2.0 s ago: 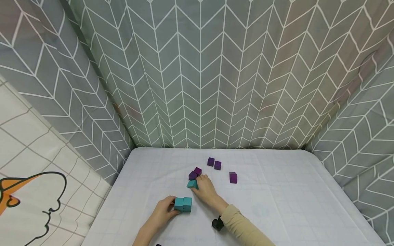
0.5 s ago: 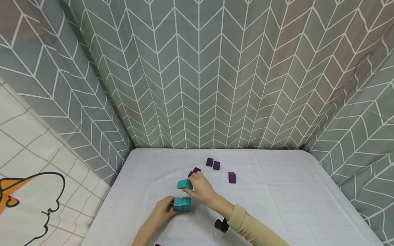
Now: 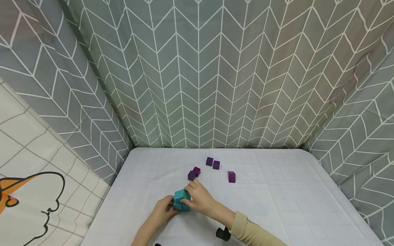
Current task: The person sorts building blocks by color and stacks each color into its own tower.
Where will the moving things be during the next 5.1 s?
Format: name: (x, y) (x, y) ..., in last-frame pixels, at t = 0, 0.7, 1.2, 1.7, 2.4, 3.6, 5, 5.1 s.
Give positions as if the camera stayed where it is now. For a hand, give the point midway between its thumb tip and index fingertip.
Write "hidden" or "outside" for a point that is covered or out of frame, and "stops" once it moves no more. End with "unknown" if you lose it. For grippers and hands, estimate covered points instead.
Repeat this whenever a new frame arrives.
purple cube: (191, 176) (191, 176) (191, 176) (191, 176) (191, 176) (191, 174) (196, 151) (198, 152)
left hand: (177, 209) (177, 209) (177, 209) (176, 210) (164, 181) (189, 179) (194, 156) (197, 157)
right hand: (180, 199) (180, 204) (180, 204) (179, 204) (189, 175) (192, 180) (195, 156) (197, 158)

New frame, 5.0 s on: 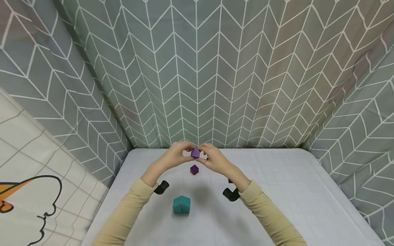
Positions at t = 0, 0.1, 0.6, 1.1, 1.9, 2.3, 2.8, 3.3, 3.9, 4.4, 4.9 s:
purple cube: (195, 153) (198, 154) (210, 182) (209, 221) (207, 224) stops
left hand: (194, 157) (196, 158) (209, 187) (208, 224) (206, 228) stops
right hand: (195, 158) (197, 159) (209, 189) (208, 227) (206, 231) (205, 231) (206, 219) (206, 170) (195, 171) (195, 177) (194, 175)

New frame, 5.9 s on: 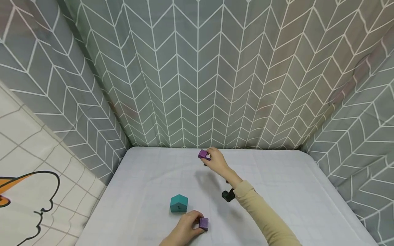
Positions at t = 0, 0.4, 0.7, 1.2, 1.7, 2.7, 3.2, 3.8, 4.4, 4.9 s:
magenta-purple cube: (203, 154) (206, 171) (210, 193) (214, 217) (213, 222) stops
right hand: (202, 158) (205, 176) (209, 198) (213, 224) (211, 229) (211, 229) (211, 230) (222, 195) (217, 153) (206, 158)

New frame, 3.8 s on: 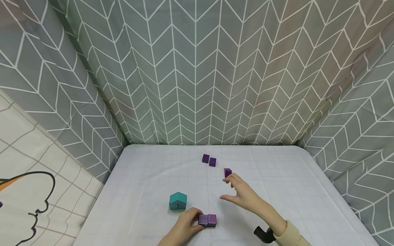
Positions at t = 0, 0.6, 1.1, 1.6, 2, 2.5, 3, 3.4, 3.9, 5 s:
purple cube: (206, 159) (206, 159) (206, 159) (206, 159) (206, 160) (206, 158) (207, 153) (204, 179) (205, 211) (205, 217)
right hand: (221, 192) (216, 151) (205, 155) (205, 160) (206, 161) (206, 159) (207, 156) (204, 182) (204, 215) (205, 222)

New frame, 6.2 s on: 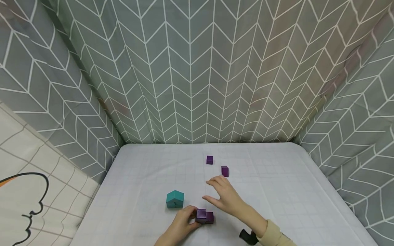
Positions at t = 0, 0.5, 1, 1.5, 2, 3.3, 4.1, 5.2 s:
purple cube: (210, 160) (210, 160) (210, 160) (210, 160) (210, 160) (212, 161) (214, 203) (210, 213)
right hand: (203, 193) (210, 153) (210, 157) (209, 161) (209, 162) (211, 163) (213, 207) (209, 218)

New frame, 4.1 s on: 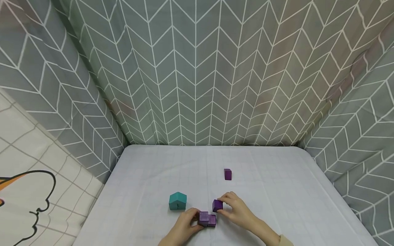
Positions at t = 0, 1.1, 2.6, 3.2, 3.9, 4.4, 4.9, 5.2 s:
purple cube: (217, 206) (213, 216) stops
purple triangular block: (228, 174) (228, 174) (228, 174) (228, 174) (228, 172) (227, 173) (229, 171) (234, 164)
right hand: (216, 209) (211, 221) (224, 166) (225, 167) (227, 176) (227, 176) (231, 175) (235, 166)

